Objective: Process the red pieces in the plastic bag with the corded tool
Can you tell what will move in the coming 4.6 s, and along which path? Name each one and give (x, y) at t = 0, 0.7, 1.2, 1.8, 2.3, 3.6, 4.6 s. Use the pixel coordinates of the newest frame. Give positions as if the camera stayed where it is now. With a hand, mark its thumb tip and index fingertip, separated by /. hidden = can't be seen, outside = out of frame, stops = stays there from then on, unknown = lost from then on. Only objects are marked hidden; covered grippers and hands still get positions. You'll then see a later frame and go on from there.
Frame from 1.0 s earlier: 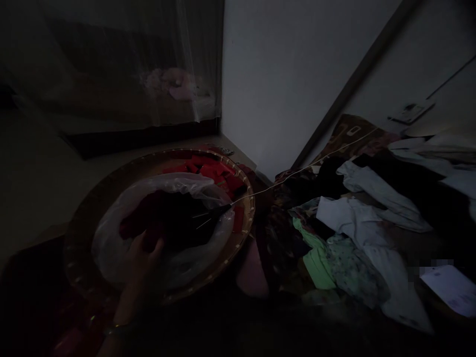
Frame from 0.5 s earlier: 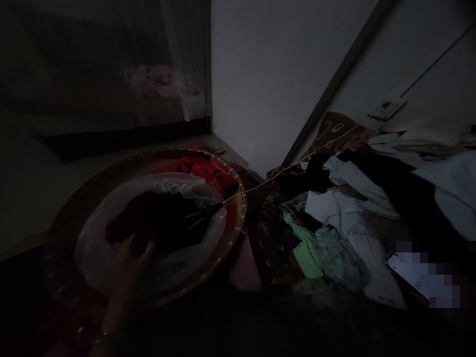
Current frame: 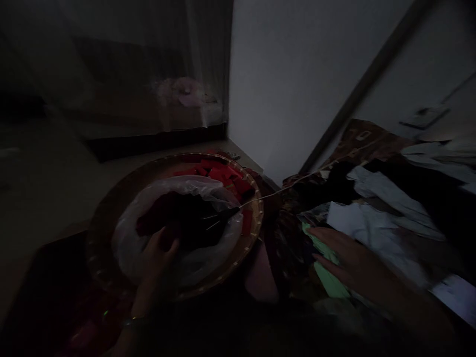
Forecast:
small red packet: (168, 238) (168, 243) (166, 243) (169, 239) (171, 234) (178, 234) (179, 235)
handful of dark pieces: hidden hidden hidden (184, 220) (188, 210) (179, 223) hidden
left hand: (176, 237)/(166, 227) (171, 249)/(165, 234) (169, 250)/(164, 233) (172, 246)/(164, 231) (174, 239)/(167, 225) (184, 241)/(177, 225) (183, 243)/(178, 226)
right hand: (317, 253)/(307, 234) (191, 237)/(178, 220) (183, 238)/(175, 237) (182, 219)/(179, 214) (191, 201)/(185, 202) (182, 210)/(172, 211) (184, 231)/(172, 231)

